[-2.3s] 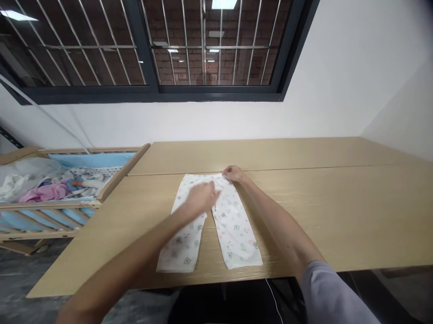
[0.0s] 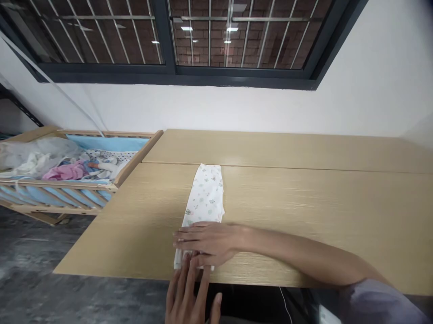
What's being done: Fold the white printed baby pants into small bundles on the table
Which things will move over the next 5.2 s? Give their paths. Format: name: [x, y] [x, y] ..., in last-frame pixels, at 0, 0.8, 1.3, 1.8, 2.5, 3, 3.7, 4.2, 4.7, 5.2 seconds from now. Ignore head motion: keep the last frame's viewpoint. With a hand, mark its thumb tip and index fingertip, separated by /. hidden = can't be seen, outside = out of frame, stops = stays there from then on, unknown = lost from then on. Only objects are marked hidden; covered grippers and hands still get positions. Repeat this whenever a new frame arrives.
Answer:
white printed baby pants: [203, 209] [202, 217] [204, 215] [213, 209] [209, 194] [209, 186] [210, 196] [211, 192] [210, 186] [209, 185]
left hand: [207, 290]/[209, 265] [206, 288]/[210, 263] [182, 277]/[192, 263] [192, 239]/[195, 228] [202, 177]/[201, 171] [224, 229]/[214, 214] [212, 224]/[213, 206] [195, 217]/[203, 216] [200, 176]/[200, 180] [204, 175]/[201, 169]
right hand: [191, 266]/[172, 246] [205, 172]/[200, 163] [215, 291]/[204, 267] [234, 226]/[224, 221] [217, 169]/[215, 168] [196, 209]/[186, 199] [205, 184]/[199, 173] [226, 214]/[220, 212] [223, 177]/[218, 175] [217, 176]/[213, 170]

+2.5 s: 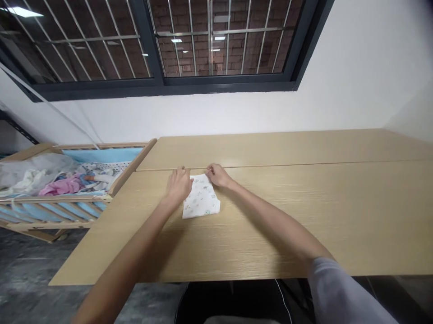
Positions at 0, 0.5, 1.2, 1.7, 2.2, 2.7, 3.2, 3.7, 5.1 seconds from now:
white printed baby pants: [201, 197] [200, 190] [201, 199] [201, 195] [201, 190] [201, 189] [203, 188] [202, 190] [213, 197]
left hand: [193, 182]/[192, 176] [216, 230]/[207, 216] [204, 226]/[204, 209] [187, 220]/[195, 219] [190, 180]/[191, 184] [194, 180]/[192, 174] [209, 194]/[198, 180] [205, 202]/[201, 185] [220, 212]/[208, 201]
right hand: [208, 172]/[206, 172] [188, 213]/[179, 204] [196, 188]/[190, 178] [217, 215]/[211, 213] [213, 180]/[209, 178] [207, 179]/[204, 174] [206, 193]/[204, 180] [209, 199]/[205, 181] [207, 189]/[201, 182]

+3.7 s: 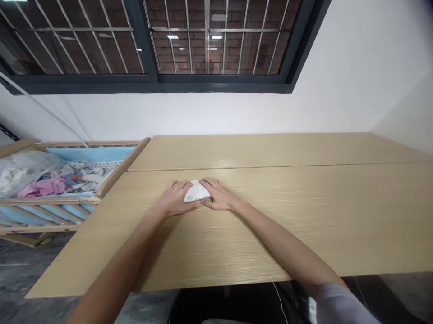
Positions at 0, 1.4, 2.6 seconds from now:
white printed baby pants: [196, 192] [207, 199] [206, 199]
left hand: [199, 204]/[195, 186] [214, 215]/[202, 204] [194, 205]/[188, 207]
right hand: [203, 201]/[200, 182] [201, 191]/[195, 184] [211, 181]/[209, 175]

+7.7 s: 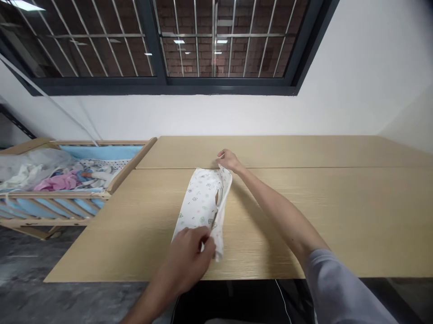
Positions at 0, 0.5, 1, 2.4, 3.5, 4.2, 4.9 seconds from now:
white printed baby pants: [204, 209] [195, 220] [196, 207] [204, 224] [206, 197] [206, 200] [205, 195]
left hand: [210, 238]/[206, 254] [164, 252]/[164, 267] [196, 283]/[196, 257] [181, 284]/[197, 278] [198, 177]/[198, 173] [213, 231]/[204, 214] [190, 219]/[198, 215]
right hand: [218, 162]/[219, 157] [194, 169]/[195, 166] [175, 261]/[160, 239] [218, 285]/[207, 274] [211, 175]/[212, 174] [197, 200]/[190, 190] [215, 217]/[214, 209]

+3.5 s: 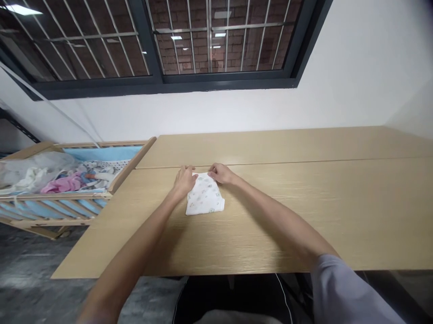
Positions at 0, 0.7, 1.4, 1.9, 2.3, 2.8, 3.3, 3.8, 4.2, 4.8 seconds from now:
white printed baby pants: [205, 195] [204, 199] [203, 193] [203, 187] [204, 182] [197, 183] [205, 182] [205, 178] [208, 190] [205, 188]
left hand: [196, 176]/[196, 172] [212, 229]/[202, 212] [189, 217]/[197, 213] [191, 192]/[193, 194] [192, 173]/[194, 174] [208, 180]/[198, 167] [212, 191]/[200, 175] [197, 183]/[200, 178] [207, 191]/[199, 183] [226, 216]/[210, 200]
right hand: [210, 173]/[210, 172] [195, 198]/[189, 188] [213, 215]/[212, 207] [215, 191]/[213, 194] [212, 172]/[212, 171] [204, 182]/[198, 176] [211, 190]/[209, 174] [212, 181]/[207, 170] [208, 176]/[212, 168] [199, 194]/[188, 184]

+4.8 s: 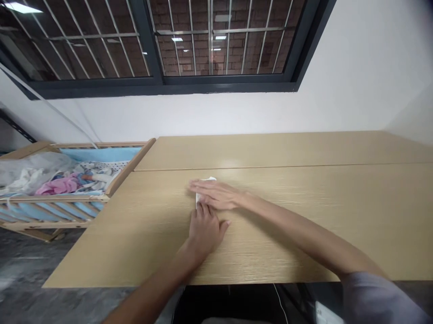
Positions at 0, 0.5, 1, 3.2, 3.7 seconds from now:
white printed baby pants: [205, 192] [207, 197] [208, 194] [136, 312] outside
left hand: [226, 221]/[210, 204] [223, 219]/[209, 205] [202, 193]/[189, 196] unknown
right hand: [198, 199]/[187, 188] [206, 192]/[197, 183] [211, 172]/[209, 167] [151, 316]/[149, 290] outside/[138, 316]

